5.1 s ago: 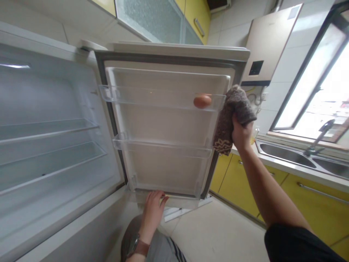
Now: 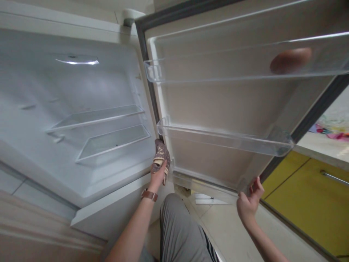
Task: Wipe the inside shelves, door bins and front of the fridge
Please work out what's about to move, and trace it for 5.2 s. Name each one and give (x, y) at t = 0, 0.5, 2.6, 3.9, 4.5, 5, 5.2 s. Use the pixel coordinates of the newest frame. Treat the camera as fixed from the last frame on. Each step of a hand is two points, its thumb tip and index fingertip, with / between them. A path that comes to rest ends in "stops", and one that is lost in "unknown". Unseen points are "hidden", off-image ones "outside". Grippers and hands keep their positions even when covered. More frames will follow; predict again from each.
brown-grey cloth with cream trim: (161, 156) (159, 167) (153, 150) (171, 127) (234, 146) (172, 123) (171, 124)
white fridge door with clear bins: (224, 106) (225, 111) (221, 121) (220, 108) (227, 114) (226, 113) (219, 110)
left hand: (166, 163)/(161, 161) (163, 163)/(160, 161) (151, 142)/(150, 141) (180, 135)/(181, 130) (262, 158)/(245, 144) (173, 124)/(174, 124) (175, 126)/(174, 126)
right hand: (240, 192)/(258, 179) (239, 195)/(258, 183) (236, 196)/(255, 186) (278, 143)/(282, 160) (289, 154)/(276, 161) (282, 157)/(275, 164) (284, 159)/(276, 166)

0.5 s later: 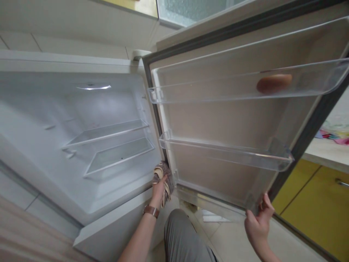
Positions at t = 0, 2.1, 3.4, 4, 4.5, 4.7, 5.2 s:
brown-grey cloth with cream trim: (164, 179) (157, 162) (174, 140) (233, 156) (174, 136) (174, 138) (231, 158)
white fridge door with clear bins: (224, 122) (221, 131) (218, 120) (225, 126) (223, 125) (216, 122) (216, 123)
left hand: (167, 175)/(164, 173) (155, 154)/(155, 153) (182, 147)/(183, 143) (261, 168)/(243, 154) (175, 138)/(176, 137) (177, 138)/(176, 139) (253, 164)/(234, 158)
right hand: (247, 208)/(265, 194) (244, 210)/(264, 197) (274, 153)/(281, 169) (285, 163)/(275, 170) (278, 166)/(273, 173) (279, 168)/(274, 175) (279, 170)/(275, 177)

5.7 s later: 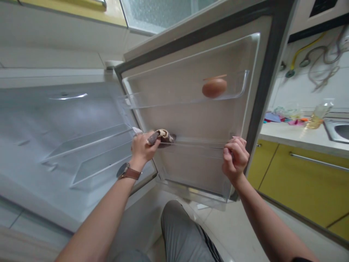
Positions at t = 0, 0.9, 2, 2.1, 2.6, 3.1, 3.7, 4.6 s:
brown-grey cloth with cream trim: (181, 143) (156, 139) (152, 140) (151, 142) (152, 139) (157, 139) (217, 152) hidden
right hand: (225, 150)/(224, 154) (226, 150)/(224, 152) (226, 165)/(234, 148) (228, 164)/(237, 146) (240, 154)/(267, 128) (248, 139)/(263, 120) (250, 141)/(265, 123) (250, 141)/(264, 124)

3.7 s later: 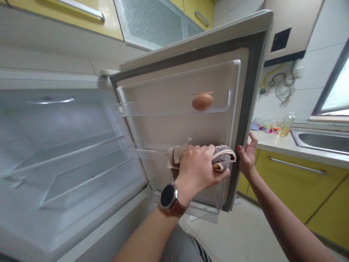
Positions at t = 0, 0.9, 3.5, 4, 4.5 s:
brown-grey cloth with cream trim: (210, 156) hidden (206, 147) (178, 144) (160, 142)

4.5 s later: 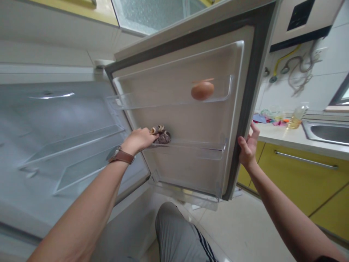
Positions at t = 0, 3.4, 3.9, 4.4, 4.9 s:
brown-grey cloth with cream trim: (159, 135) hidden (119, 132) (165, 137) (153, 135)
white fridge door with clear bins: (176, 125) (184, 126) (181, 126) (192, 125) (192, 123)

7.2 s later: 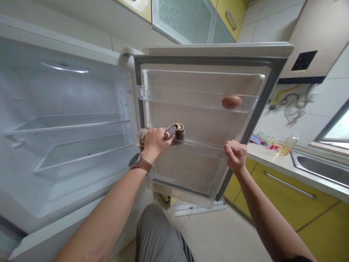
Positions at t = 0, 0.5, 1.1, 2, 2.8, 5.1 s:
brown-grey cloth with cream trim: (170, 134) (187, 140) (166, 135) (162, 135) (191, 147) hidden
white fridge door with clear bins: (192, 128) (187, 122) (191, 125) (194, 126) (195, 128) (197, 127)
left hand: (173, 134)/(168, 137) (193, 142)/(186, 144) (171, 137)/(167, 135) (167, 136)/(162, 138) (193, 153)/(199, 146) unknown

